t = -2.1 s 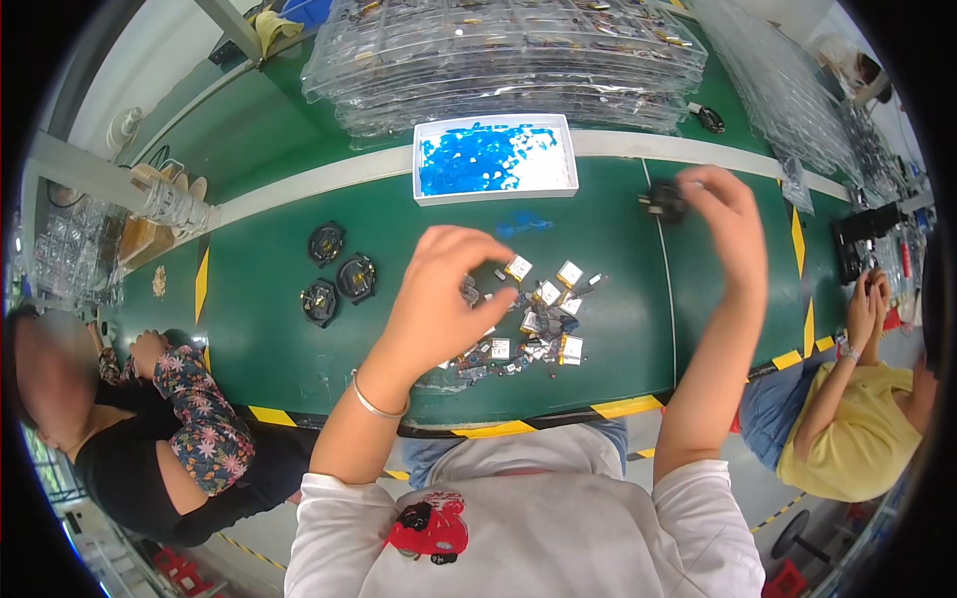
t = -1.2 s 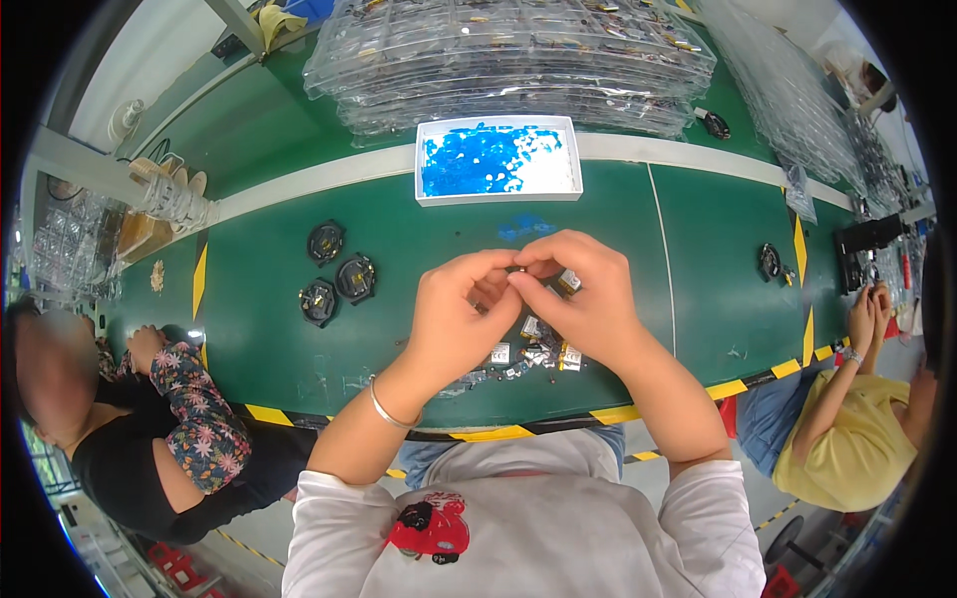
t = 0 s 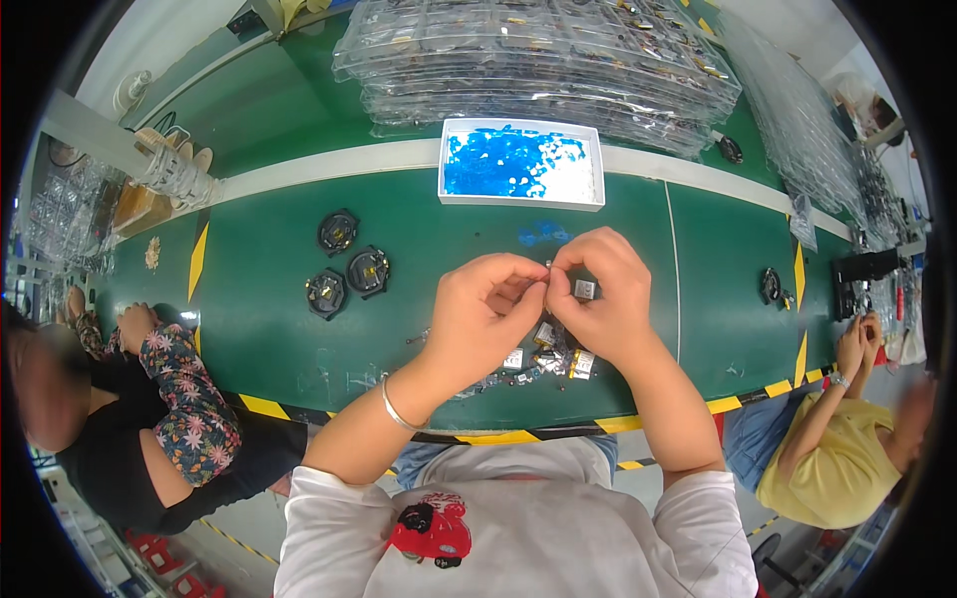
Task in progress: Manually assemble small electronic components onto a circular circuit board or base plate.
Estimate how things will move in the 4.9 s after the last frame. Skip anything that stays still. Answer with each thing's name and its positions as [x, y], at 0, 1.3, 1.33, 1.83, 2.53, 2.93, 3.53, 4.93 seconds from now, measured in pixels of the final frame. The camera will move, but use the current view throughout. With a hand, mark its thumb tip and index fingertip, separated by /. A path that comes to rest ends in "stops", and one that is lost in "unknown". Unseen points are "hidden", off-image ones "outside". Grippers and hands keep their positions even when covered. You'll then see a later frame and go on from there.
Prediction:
round black watch case: [368, 271] [415, 292] [426, 284] [519, 267] [520, 273] [509, 272] [509, 271] [506, 294]
small circuit board with silver battery: [546, 274] [559, 271] [559, 273] [570, 287] [572, 283] [565, 285] [537, 280] [510, 239]
left hand: [537, 286]/[544, 276] [413, 279]/[413, 260] [426, 276]/[424, 261] [524, 263]/[525, 229] [532, 272]/[534, 244] [521, 263]/[524, 255] [502, 263]/[528, 240] [519, 257]/[527, 262]
right hand: [561, 269]/[565, 264] [562, 263]/[567, 254] [560, 265]/[566, 255] [557, 279]/[562, 272] [553, 274]/[561, 270] [541, 278]/[552, 262] [540, 297]/[547, 265] [544, 272]/[545, 263]

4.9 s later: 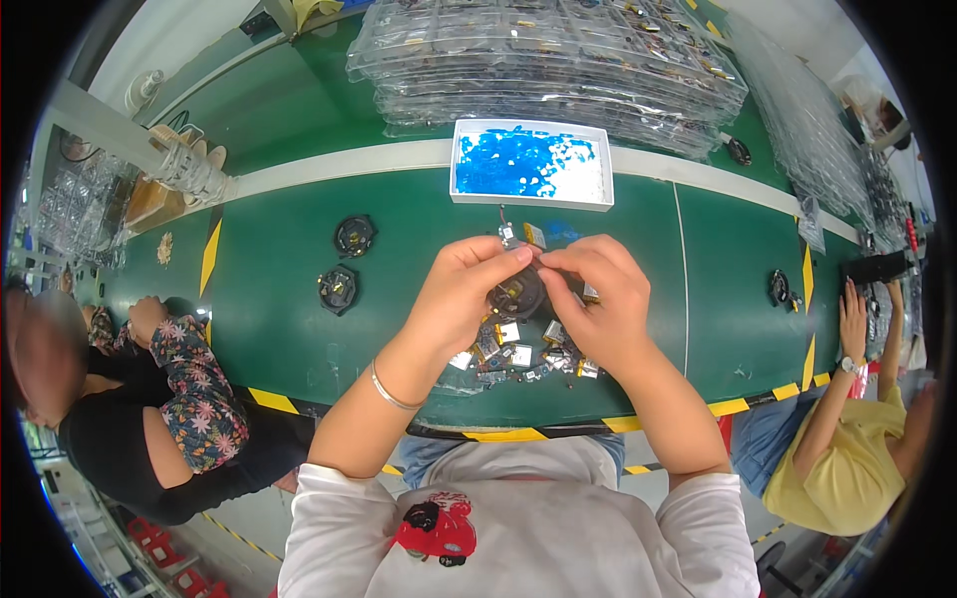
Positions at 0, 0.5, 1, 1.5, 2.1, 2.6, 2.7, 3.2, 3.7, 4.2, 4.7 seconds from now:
round black watch case: [514, 290] [506, 291] [476, 275] [491, 283] [493, 292] [523, 278] [523, 280] [522, 280] [509, 277] [583, 259] [783, 312]
small circuit board with silver battery: [519, 236] [510, 239] [472, 224] [491, 231] [497, 237] [535, 230] [552, 239] [549, 244] [535, 249] [569, 261] [785, 290]
left hand: [527, 254]/[536, 260] [530, 253]/[537, 255] [503, 241]/[507, 242] [515, 242]/[517, 244] [521, 249]/[531, 251] [526, 274]/[540, 241] [526, 276]/[541, 243] [532, 281]/[548, 248] [518, 258]/[528, 247] [512, 258]/[521, 240] [496, 300]/[515, 287]
right hand: [552, 270]/[553, 260] [555, 277]/[555, 266] [589, 240]/[580, 232] [577, 233]/[574, 230] [543, 269]/[546, 253] [567, 272]/[567, 258] [562, 281]/[563, 266] [558, 272]/[554, 262] [593, 254]/[579, 251] [615, 241]/[616, 231] [689, 215]/[696, 200]

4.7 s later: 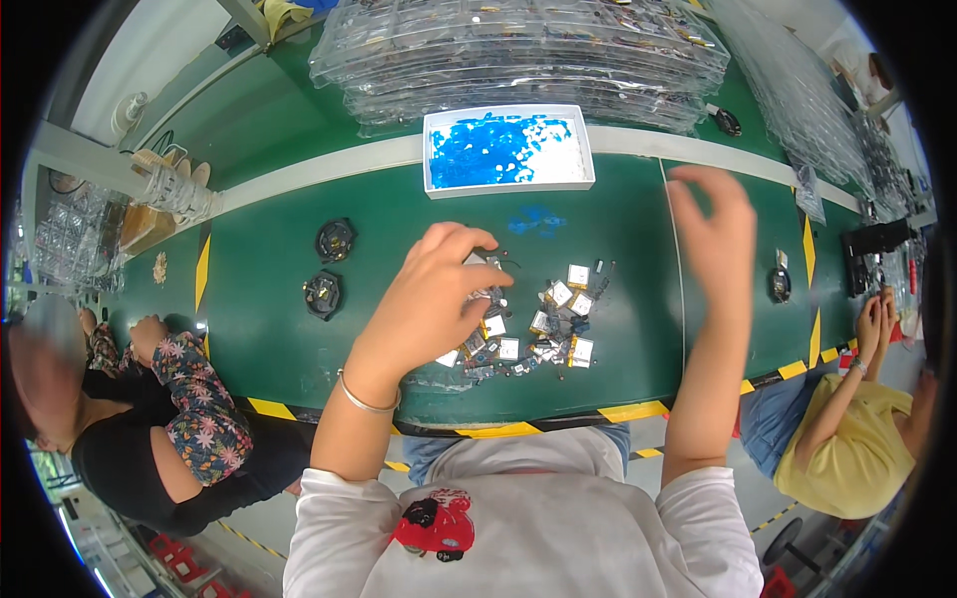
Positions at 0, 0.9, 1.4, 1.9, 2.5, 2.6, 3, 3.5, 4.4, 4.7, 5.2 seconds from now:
round black watch case: [335, 239] [335, 239] [335, 239] [335, 239] [335, 239] [335, 239] [335, 239] [337, 238] [502, 263] stops
small circuit board with silver battery: [481, 263] [518, 278] [517, 277] [522, 279] [525, 278] [521, 267] [526, 252] [564, 238] [569, 272] stops
left hand: [481, 293]/[499, 279] [497, 272]/[500, 259] [503, 264]/[513, 267] [522, 272]/[533, 275] [522, 272]/[537, 267] [516, 268]/[531, 255] [504, 250]/[524, 224] [337, 235]/[313, 224] [516, 263]/[519, 236] [525, 270]/[530, 238] [519, 269]/[530, 249]
right hand: [678, 193]/[684, 177] [506, 295]/[499, 268] [558, 271]/[546, 249] [535, 259]/[529, 254] [570, 213]/[572, 208] [599, 175]/[592, 158] [526, 268]/[527, 241] [556, 244]/[559, 235] [549, 266]/[551, 253] [548, 266]/[548, 255] [547, 271]/[545, 259]

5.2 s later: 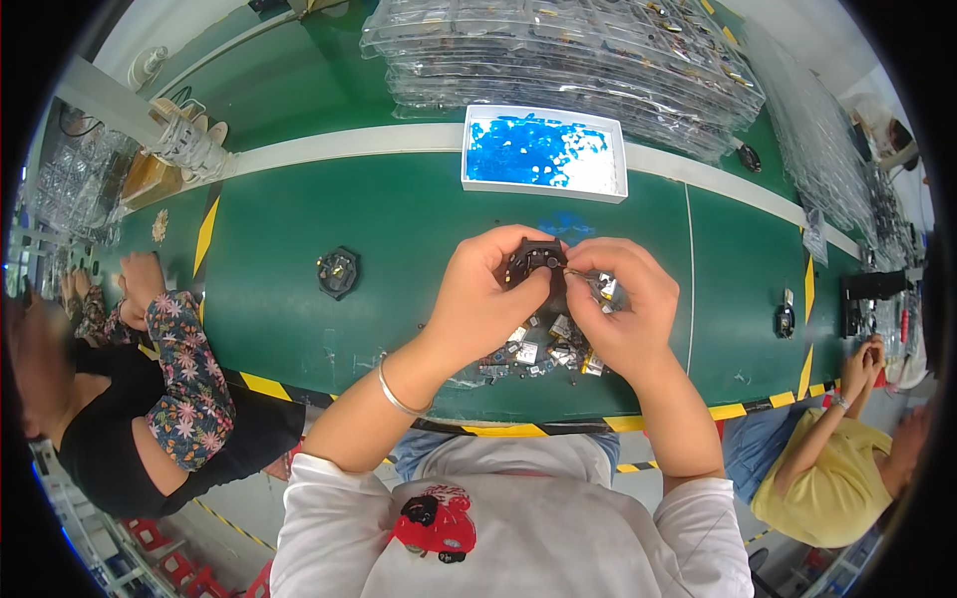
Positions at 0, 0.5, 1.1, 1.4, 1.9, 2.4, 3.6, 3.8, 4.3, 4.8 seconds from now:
round black watch case: [537, 268] [539, 264] [540, 270] [539, 270] [533, 268] [532, 269] [528, 293] [517, 275] [519, 286] [521, 296]
small circuit board with silver battery: [598, 284] [597, 281] [597, 280] [596, 282] [579, 281] [584, 250] hidden hidden hidden [499, 241]
left hand: [548, 272]/[560, 253] [552, 267]/[563, 246] [544, 271]/[564, 251] [545, 273]/[565, 252] [545, 260]/[559, 250] [532, 253]/[549, 246] [539, 248]/[524, 259] [526, 225]/[516, 243] [498, 252]/[486, 272] [502, 261]/[504, 256]
right hand: [576, 278]/[578, 266] [574, 271]/[575, 259] [575, 277]/[578, 263] [574, 275]/[576, 263] [566, 279]/[567, 263] [584, 262]/[580, 238] [552, 246]/[545, 239] [524, 232]/[526, 227] [514, 283]/[516, 267] [528, 291]/[530, 277]

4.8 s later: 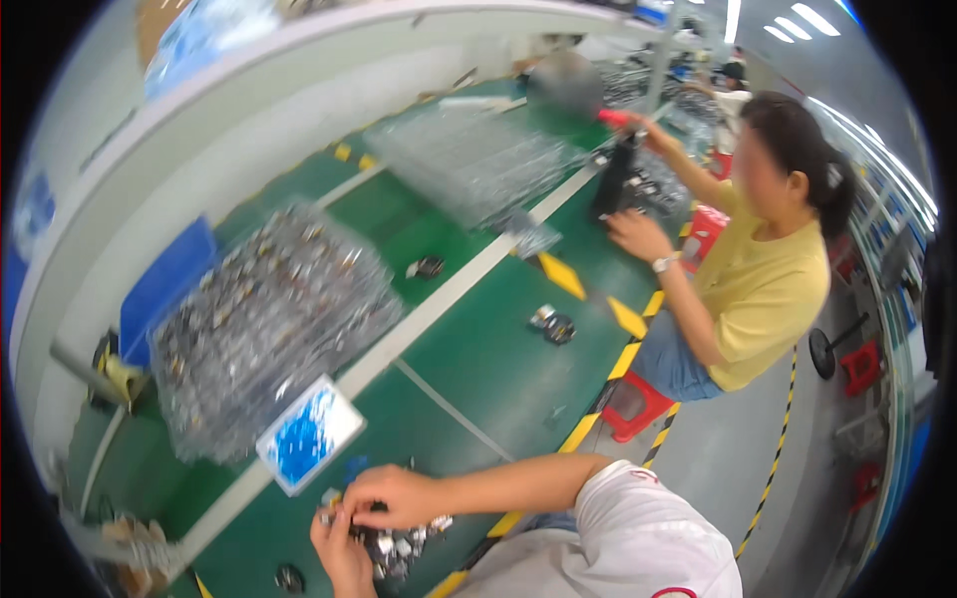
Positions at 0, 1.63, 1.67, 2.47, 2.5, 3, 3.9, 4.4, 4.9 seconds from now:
round black watch case: [363, 522] [323, 544] [324, 544] [335, 543] [336, 543] [336, 528] [332, 532] stops
small circuit board with silver battery: [330, 502] [296, 525] [296, 525] [309, 521] [309, 521] [325, 507] [320, 511] stops
left hand: [342, 511]/[341, 507] [335, 503]/[337, 499] [335, 502]/[338, 499] [346, 501]/[354, 497] [345, 501]/[353, 495] [361, 510]/[350, 482] [360, 512]/[349, 487] [364, 514]/[350, 488] [343, 509]/[341, 491]
right hand: [359, 520]/[352, 513] [370, 446]/[377, 450] [368, 446]/[376, 453] [370, 506]/[359, 501] [371, 506]/[359, 502] [374, 499]/[364, 493] [368, 498]/[358, 495] [368, 497]/[358, 495] [371, 488]/[360, 490]

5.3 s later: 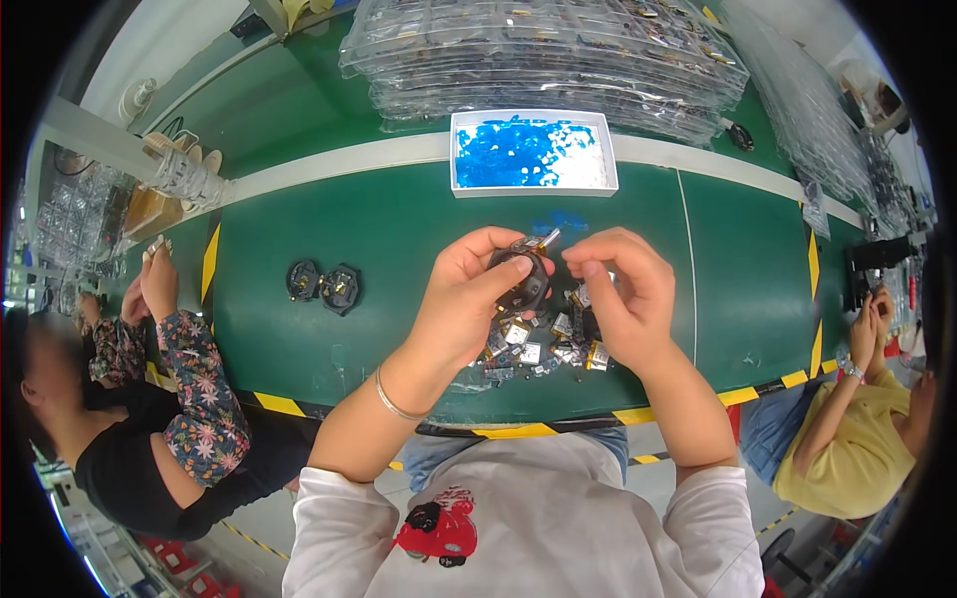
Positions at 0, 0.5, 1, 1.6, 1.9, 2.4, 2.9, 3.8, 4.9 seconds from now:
round black watch case: [517, 280] [544, 292] [734, 212] [786, 270] stops
round black watch case: [341, 287] [341, 287] [341, 287] [341, 287] [341, 287] [341, 287] [341, 287] [341, 287] [471, 218]
small circuit board with silver battery: [544, 241] [560, 253] [723, 207] [800, 273] stops
small circuit board with silver battery: hidden hidden hidden [525, 321] [543, 295] [546, 296] [546, 291] [540, 274] [583, 250]
left hand: [522, 260]/[529, 245] [532, 267]/[549, 255] [501, 268]/[508, 237] [528, 327]/[532, 303] [535, 301]/[518, 290] [547, 309]/[531, 261] [545, 291]/[551, 290] [540, 276]/[550, 267] [481, 253]/[457, 193]
right hand: [587, 262]/[572, 257] [578, 247]/[566, 233] [762, 203]/[758, 202] [719, 185]/[721, 183] [585, 249]/[575, 235] [546, 281]/[538, 270] [551, 270]/[544, 264] [628, 181]/[621, 160] [573, 255]/[572, 242]

